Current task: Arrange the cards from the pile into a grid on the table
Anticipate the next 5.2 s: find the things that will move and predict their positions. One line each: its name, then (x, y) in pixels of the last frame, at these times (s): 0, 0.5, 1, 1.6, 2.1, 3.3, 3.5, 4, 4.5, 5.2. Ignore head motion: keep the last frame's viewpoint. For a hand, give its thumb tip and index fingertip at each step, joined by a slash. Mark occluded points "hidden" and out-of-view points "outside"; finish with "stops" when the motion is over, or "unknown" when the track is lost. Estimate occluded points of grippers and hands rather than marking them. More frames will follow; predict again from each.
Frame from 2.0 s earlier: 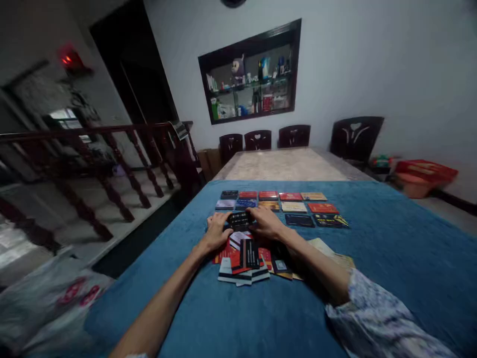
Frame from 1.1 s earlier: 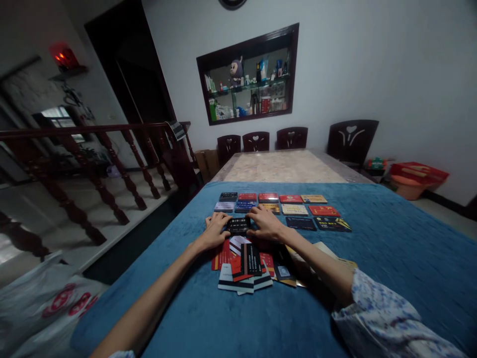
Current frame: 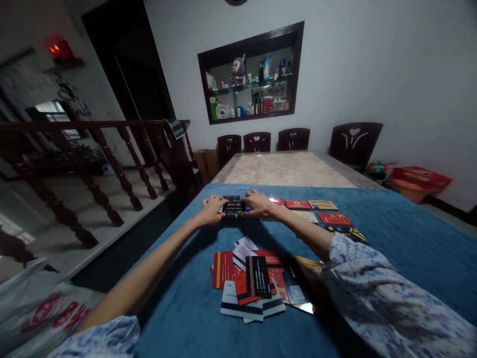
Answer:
red card with gold stripe: (223, 268) (223, 268) (223, 268) (223, 268) (223, 268) (223, 268) (223, 268) (223, 268) (224, 267) (220, 258)
left hand: (222, 215)/(230, 204) (221, 206)/(228, 198) (221, 203)/(228, 197) (222, 203)/(228, 200) (221, 203)/(228, 201) (218, 210)/(224, 204) (216, 217)/(222, 213) (226, 247)/(227, 247) (233, 265)/(231, 252) (216, 242)/(211, 239)
right hand: (242, 216)/(241, 207) (239, 207)/(239, 199) (238, 204)/(238, 198) (237, 203)/(238, 200) (237, 204)/(238, 200) (235, 205)/(233, 207) (234, 212)/(232, 214) (233, 231)/(232, 234) (233, 240)/(231, 241) (229, 249)/(227, 246)

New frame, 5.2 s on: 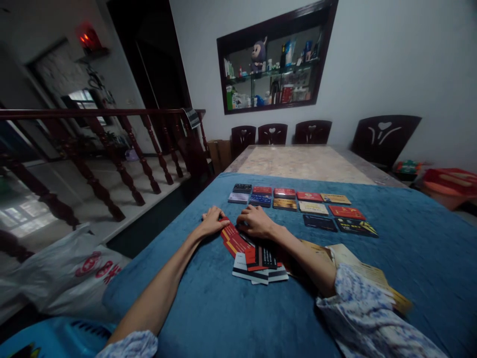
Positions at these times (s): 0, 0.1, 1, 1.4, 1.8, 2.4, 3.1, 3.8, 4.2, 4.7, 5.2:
red card with gold stripe: (231, 236) (228, 231) (224, 229) (225, 228) (226, 224) (229, 218) (229, 217) (230, 215) (230, 216) (232, 214) (241, 208)
left hand: (228, 222)/(224, 219) (227, 221)/(222, 219) (219, 234)/(228, 222) (223, 231)/(225, 227) (221, 222)/(224, 225) (222, 218)/(225, 220) (219, 222)/(227, 217) (224, 223)/(229, 211) (224, 223)/(230, 211) (225, 221)/(231, 207) (232, 215)/(238, 204)
right hand: (240, 228)/(238, 226) (235, 232)/(234, 226) (229, 238)/(232, 230) (230, 233)/(235, 231) (232, 223)/(233, 226) (239, 217)/(236, 218) (242, 221)/(235, 212) (242, 220)/(235, 208) (241, 222)/(235, 208) (243, 221)/(239, 209) (249, 216)/(247, 204)

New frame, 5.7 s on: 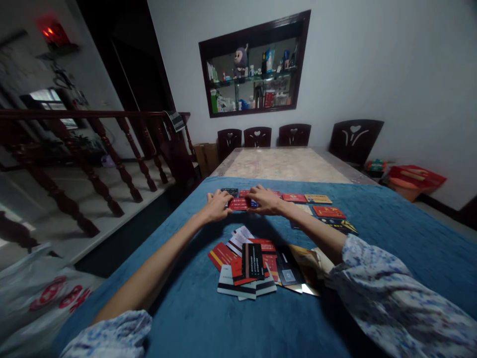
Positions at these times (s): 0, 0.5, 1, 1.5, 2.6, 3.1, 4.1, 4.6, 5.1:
red card with gold stripe: (238, 204) (247, 195) (249, 190) stops
left hand: (231, 210)/(235, 201) (239, 200)/(242, 194) (242, 195)/(243, 191) (242, 197)/(243, 194) (244, 196)/(247, 190) (241, 198)/(248, 196) (253, 239)/(259, 241) (287, 255)/(299, 255) (329, 275)/(334, 275)
right hand: (248, 211)/(246, 201) (255, 200)/(256, 196) (256, 196)/(256, 192) (255, 197)/(256, 195) (257, 198)/(256, 194) (259, 196)/(255, 193) (278, 236)/(275, 236) (310, 255)/(306, 255) (352, 280)/(344, 268)

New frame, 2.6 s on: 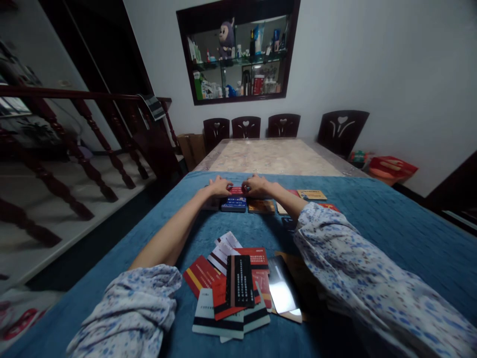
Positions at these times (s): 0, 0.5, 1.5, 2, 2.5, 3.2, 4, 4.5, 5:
black and yellow card with pale back: hidden hidden hidden hidden (343, 281) (345, 282) (348, 269) (335, 258) (333, 253)
left hand: (230, 195)/(233, 187) (226, 198)/(234, 195) (239, 251)/(246, 251) (280, 271)/(294, 269) (331, 294)/(336, 292) (333, 294)/(336, 297) (319, 265)/(336, 260) (312, 261)/(330, 248) (312, 258)/(328, 241)
right hand: (245, 196)/(244, 191) (247, 195)/(242, 191) (269, 244)/(265, 243) (307, 268)/(302, 265) (357, 298)/(345, 280) (365, 304)/(351, 289) (373, 272)/(351, 259) (359, 267)/(339, 246) (357, 265)/(338, 238)

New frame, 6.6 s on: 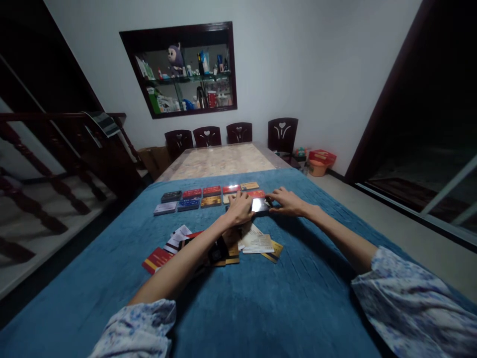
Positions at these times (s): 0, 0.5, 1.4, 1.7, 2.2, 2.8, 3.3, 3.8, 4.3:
dark navy card with QR code: (217, 251) (217, 251) (217, 251) (217, 251) (217, 251) (222, 249) (233, 239) (234, 234) (231, 230)
left hand: (254, 213)/(253, 204) (254, 211)/(253, 204) (254, 212)/(253, 207) (252, 211)/(252, 205) (227, 226)/(232, 224) (209, 248)/(225, 246) (222, 248)/(231, 237) (224, 240)/(230, 237) (217, 230)/(225, 233)
right hand: (271, 210)/(263, 199) (268, 210)/(263, 201) (270, 208)/(265, 204) (270, 209)/(264, 202) (264, 207)/(261, 207) (231, 236)/(224, 237) (231, 248)/(231, 239) (238, 242)/(232, 235) (238, 226)/(239, 231)

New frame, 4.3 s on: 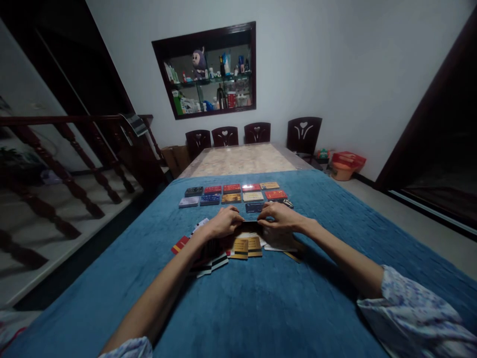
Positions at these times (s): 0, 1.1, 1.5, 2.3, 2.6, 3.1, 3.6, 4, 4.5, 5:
dark navy card with QR code: (250, 226) (250, 218) stops
left hand: (238, 225)/(245, 228) (237, 221)/(242, 216) (235, 219)/(240, 211) (236, 220)/(240, 210) (236, 218)/(239, 211) (238, 219)/(239, 220) (240, 217)/(242, 218) (242, 219)/(248, 213) (236, 219)/(243, 216) (236, 222)/(242, 213)
right hand: (260, 222)/(260, 227) (261, 217)/(255, 210) (262, 220)/(253, 207) (262, 222)/(253, 207) (264, 218)/(252, 204) (257, 210)/(245, 198) (254, 210)/(250, 211) (252, 213)/(251, 213) (259, 217)/(254, 211) (264, 221)/(254, 207)

